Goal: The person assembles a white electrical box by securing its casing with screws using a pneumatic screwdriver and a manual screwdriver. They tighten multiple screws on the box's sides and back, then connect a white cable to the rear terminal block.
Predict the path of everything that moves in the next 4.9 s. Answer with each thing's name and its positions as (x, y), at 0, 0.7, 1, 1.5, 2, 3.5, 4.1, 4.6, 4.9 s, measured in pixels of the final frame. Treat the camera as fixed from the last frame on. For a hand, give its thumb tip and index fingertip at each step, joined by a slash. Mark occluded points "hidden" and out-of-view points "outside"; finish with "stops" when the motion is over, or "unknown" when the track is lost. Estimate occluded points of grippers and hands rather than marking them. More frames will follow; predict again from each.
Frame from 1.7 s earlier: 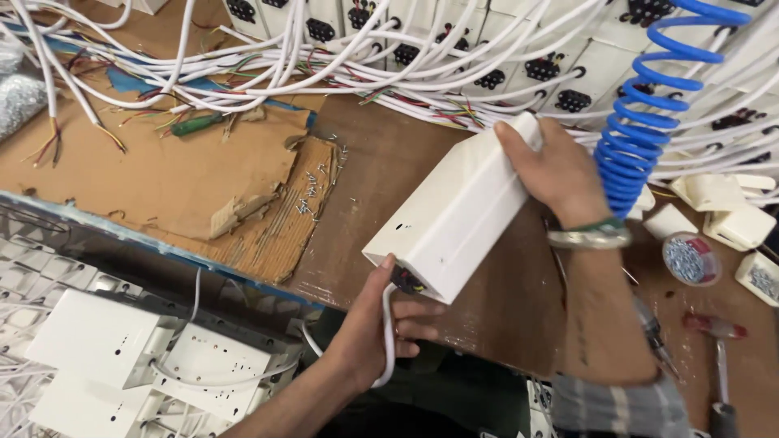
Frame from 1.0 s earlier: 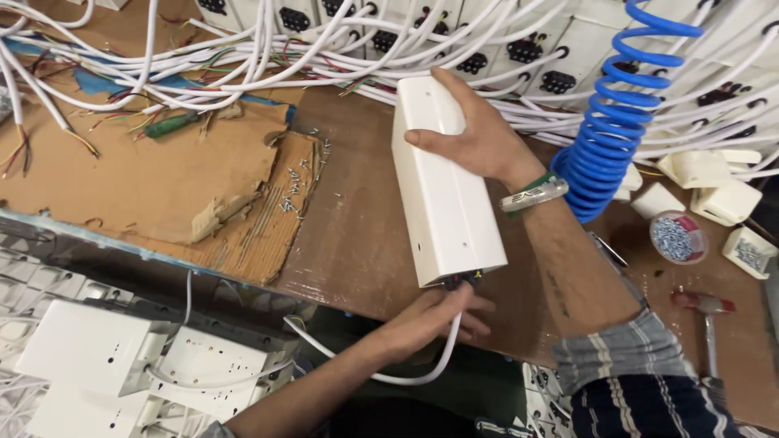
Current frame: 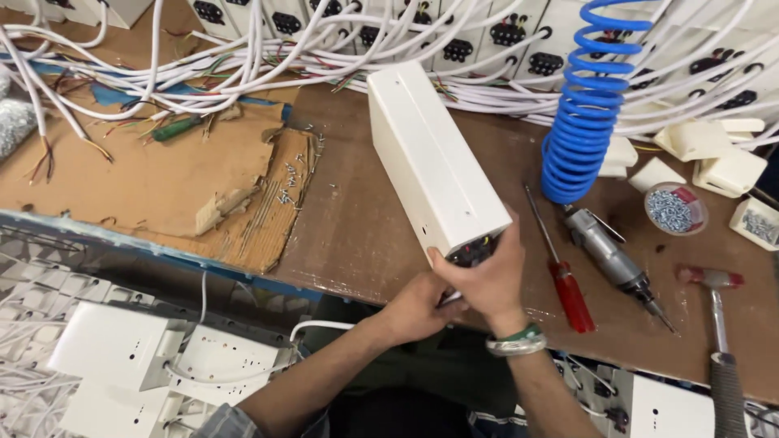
white electrical box: (436, 164) (424, 158) (425, 158) (429, 155) (428, 153) stops
white power cable: (341, 325) (441, 304) (447, 302) (449, 301) (452, 296) (375, 309) stops
red-handled screwdriver: (561, 273) (561, 273) (561, 273) (561, 273) (561, 273) (545, 362) (554, 360) (557, 362) (550, 361)
left hand: (464, 305)/(469, 280) (453, 291)/(459, 282) (453, 288)/(457, 280) (455, 286)/(458, 279) (457, 285)/(463, 276) (478, 263)/(495, 261) (463, 244)/(480, 257) (466, 245)/(480, 256) (462, 245)/(482, 249)
right hand: (431, 245)/(489, 199) (493, 241)/(473, 260) (488, 240)/(472, 263) (462, 253)/(483, 244) (469, 255)/(486, 239) (571, 385)/(566, 359) (558, 376)/(568, 352) (575, 373)/(566, 364) (562, 380)/(560, 359)

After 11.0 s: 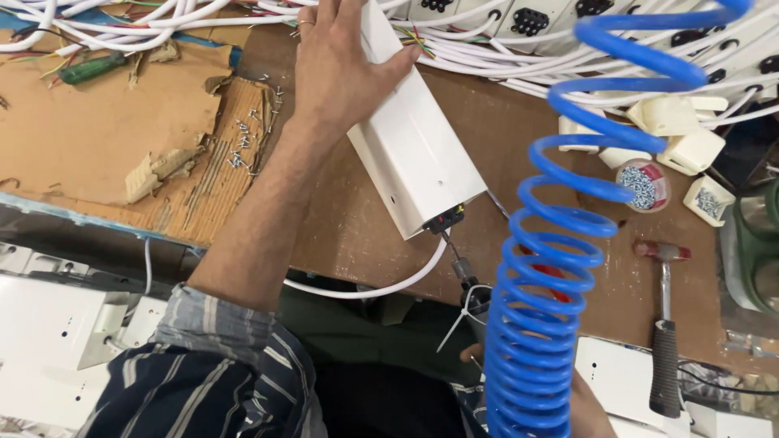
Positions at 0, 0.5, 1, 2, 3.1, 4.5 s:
white electrical box: (408, 134) (406, 132) (404, 134) (404, 133) (397, 131) (385, 121)
silver pneumatic screwdriver: hidden hidden (479, 301) (474, 288) (575, 225) hidden
blue coiled air hose: hidden hidden (554, 278) (538, 264) (624, 239) hidden
left hand: (406, 55)/outside (405, 53)/outside (404, 56)/outside (403, 59)/outside (401, 58)/outside (355, 198)/(333, 171)

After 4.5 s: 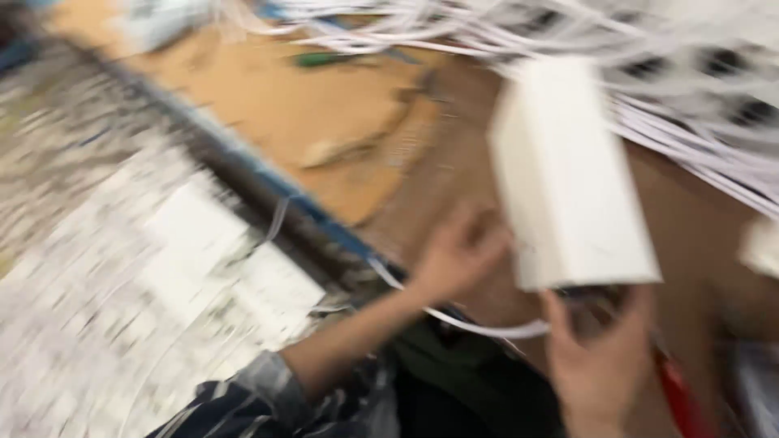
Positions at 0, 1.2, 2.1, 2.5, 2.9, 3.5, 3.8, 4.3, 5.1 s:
white electrical box: (572, 176) (564, 175) (582, 183) (591, 188) (608, 195) (601, 199) stops
white power cable: (469, 326) (455, 330) (409, 219) (454, 384) (467, 350) (495, 357) (503, 357) (510, 358) (514, 358)
small white plastic cover: (762, 246) (762, 246) (762, 246) (762, 246) (762, 246) (762, 246) (762, 246) (762, 246) outside
left hand: (507, 237)/(493, 204) (447, 344)/(447, 336) (347, 248)/(344, 239) (441, 329)/(452, 309) (445, 352)/(459, 334) (479, 385)/(491, 364) (490, 392)/(499, 371) (512, 389)/(519, 361) (514, 406)/(522, 382)
right hand: (540, 292)/(622, 260) (531, 291)/(581, 267) unknown

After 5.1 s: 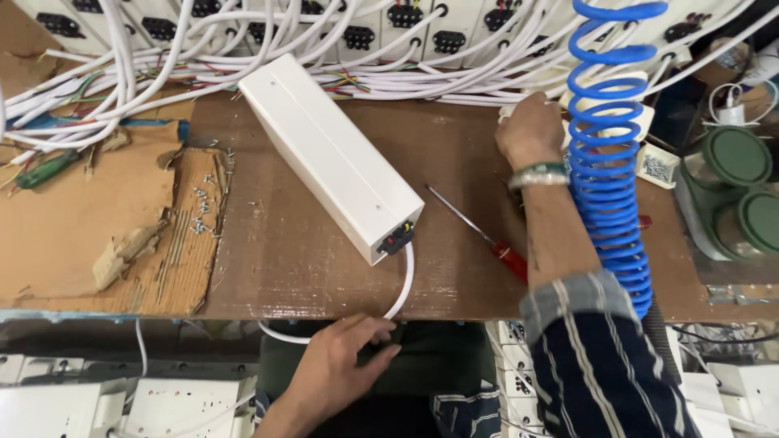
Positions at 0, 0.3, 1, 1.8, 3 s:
white power cable: (393, 311) (388, 316) (307, 333) stops
small white plastic cover: (509, 114) (515, 104) (434, 387) (414, 302) (408, 313)
left hand: (392, 352)/(388, 328) (387, 354)/(383, 331) (427, 358)/(446, 351) (390, 315)/(398, 288) (389, 318)/(391, 290)
right hand: (505, 121)/(540, 105) (499, 129)/(538, 96) (441, 315)/(431, 302) (425, 329)/(428, 313) unknown

